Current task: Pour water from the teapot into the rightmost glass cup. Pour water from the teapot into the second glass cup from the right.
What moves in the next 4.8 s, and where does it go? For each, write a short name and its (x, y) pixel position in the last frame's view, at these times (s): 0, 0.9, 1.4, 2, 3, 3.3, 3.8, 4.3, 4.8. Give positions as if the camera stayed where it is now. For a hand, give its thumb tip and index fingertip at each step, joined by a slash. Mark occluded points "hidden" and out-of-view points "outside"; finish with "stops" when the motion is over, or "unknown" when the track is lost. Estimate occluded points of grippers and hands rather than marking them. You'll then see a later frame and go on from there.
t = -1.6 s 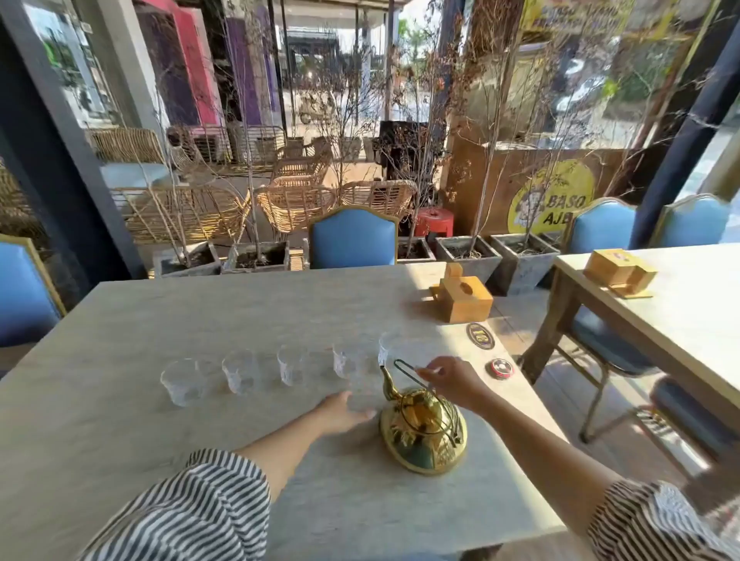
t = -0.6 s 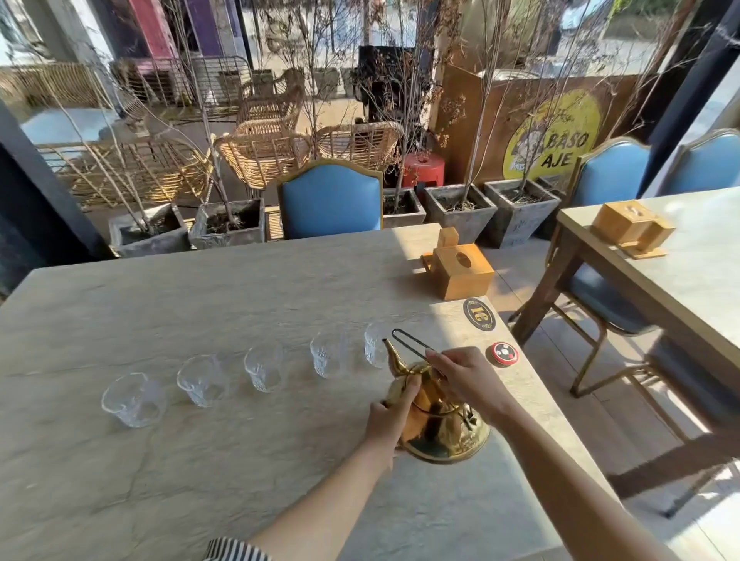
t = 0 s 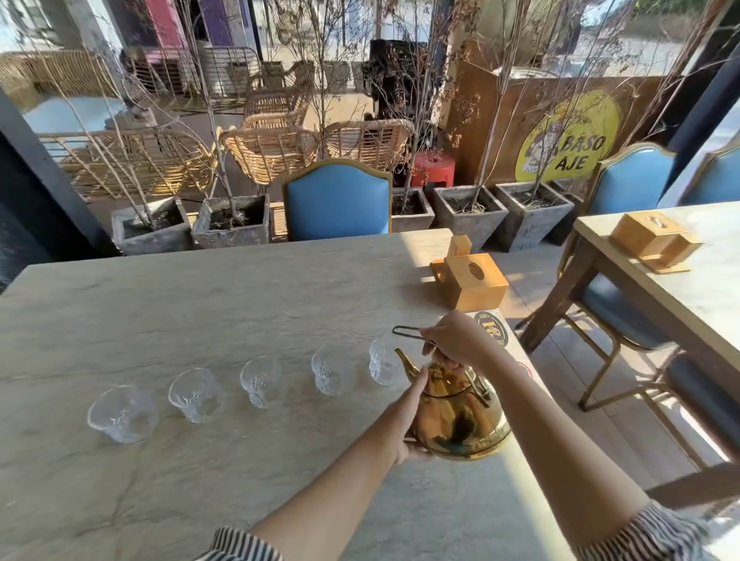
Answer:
golden teapot: (458, 412) (473, 406) (483, 399) (462, 408) (401, 411) (398, 409) (407, 409) (415, 401) (407, 417)
left hand: (434, 367)/(435, 403) (441, 353)/(456, 399) (449, 348)/(466, 401) (437, 355)/(443, 396) (374, 362)/(387, 404) (370, 363)/(387, 405) (373, 360)/(397, 406) (374, 349)/(404, 395) (376, 366)/(393, 411)
right hand: (425, 331)/(428, 357) (434, 320)/(434, 343) (438, 302)/(443, 321) (431, 316)/(437, 344) (363, 322)/(372, 340) (359, 323)/(363, 340) (360, 317)/(364, 339) (361, 308)/(367, 332) (368, 322)/(373, 343)

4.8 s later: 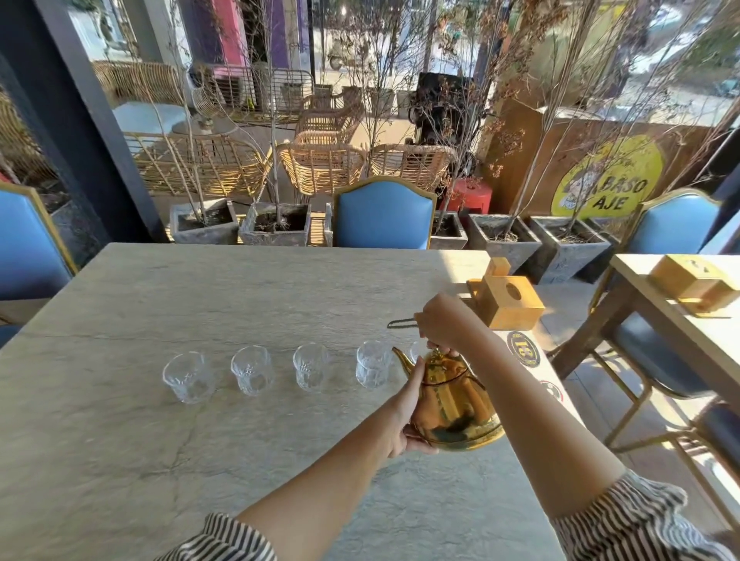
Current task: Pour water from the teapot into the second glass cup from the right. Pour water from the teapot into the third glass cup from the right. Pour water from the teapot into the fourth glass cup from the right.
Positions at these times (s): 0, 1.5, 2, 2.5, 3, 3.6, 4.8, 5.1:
golden teapot: (454, 404) (366, 412) (360, 396) (367, 383) (372, 385) (356, 412) (295, 397) (296, 387)
left hand: (428, 356)/(436, 402) (344, 367)/(354, 410) (335, 349)/(355, 397) (337, 334)/(366, 385) (340, 336)/(372, 391) (338, 363)/(349, 410) (267, 358)/(296, 397) (265, 348)/(302, 388)
right hand: (424, 316)/(426, 336) (338, 325)/(343, 335) (329, 313)/(326, 321) (333, 297)/(329, 310) (335, 294)/(331, 311) (337, 325)/(342, 338) (256, 314)/(259, 329) (247, 303)/(247, 319)

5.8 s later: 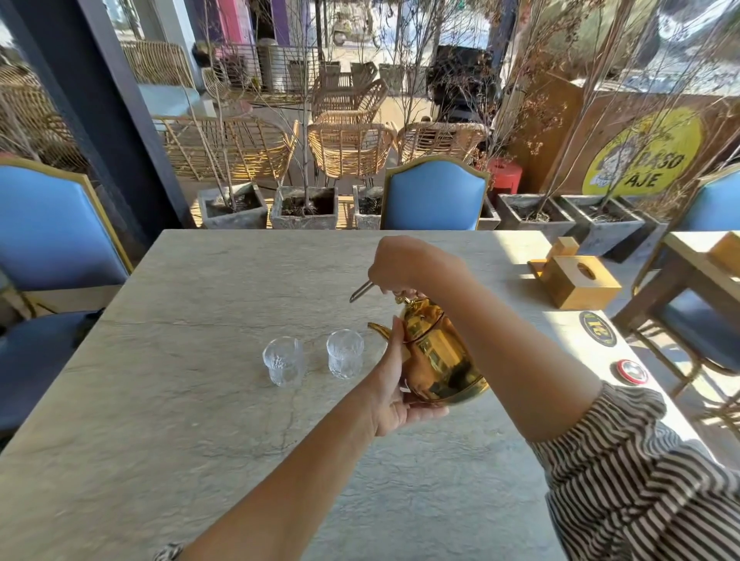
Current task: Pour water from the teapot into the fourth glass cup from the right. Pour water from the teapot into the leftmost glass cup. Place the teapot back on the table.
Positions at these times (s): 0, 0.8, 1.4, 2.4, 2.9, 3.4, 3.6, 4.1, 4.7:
golden teapot: (441, 356) (423, 383) (393, 375) (363, 359) (369, 349) (372, 348) (371, 359) (400, 373) (537, 431)
left hand: (404, 318)/(437, 366) (396, 339)/(408, 383) (357, 341)/(374, 375) (324, 328)/(365, 361) (326, 317)/(371, 352) (328, 316)/(374, 354) (331, 325)/(369, 369) (373, 336)/(343, 367) (528, 398)/(471, 424)
right hand: (383, 273)/(385, 287) (385, 295)/(397, 312) (339, 291)/(352, 305) (301, 281)/(306, 286) (303, 269)/(305, 274) (304, 264)/(309, 269) (309, 274)/(322, 285) (368, 282)/(388, 313) (538, 353)/(541, 381)

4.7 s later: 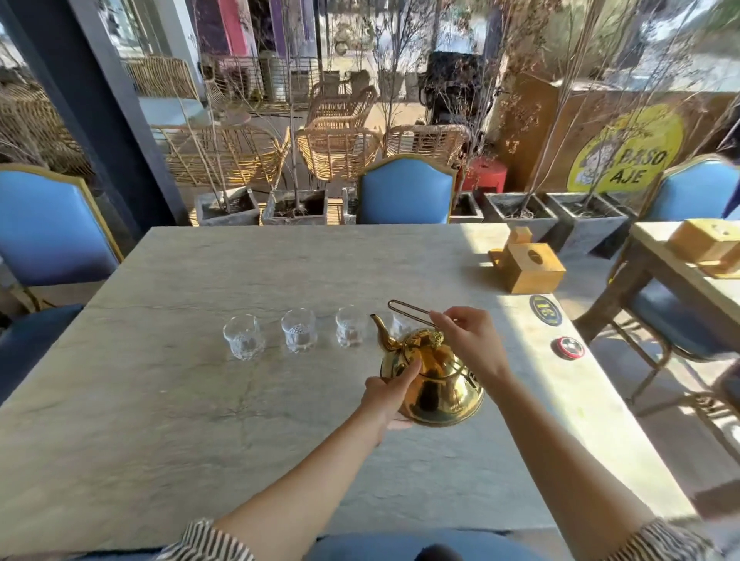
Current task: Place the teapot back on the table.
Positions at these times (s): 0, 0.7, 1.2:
golden teapot: (436, 381) (499, 414) (497, 418)
left hand: (426, 351)/(396, 384) (491, 390)/(449, 403) (472, 400)/(440, 402)
right hand: (431, 311)/(435, 336) (507, 362)/(505, 378) (500, 359)/(505, 379)

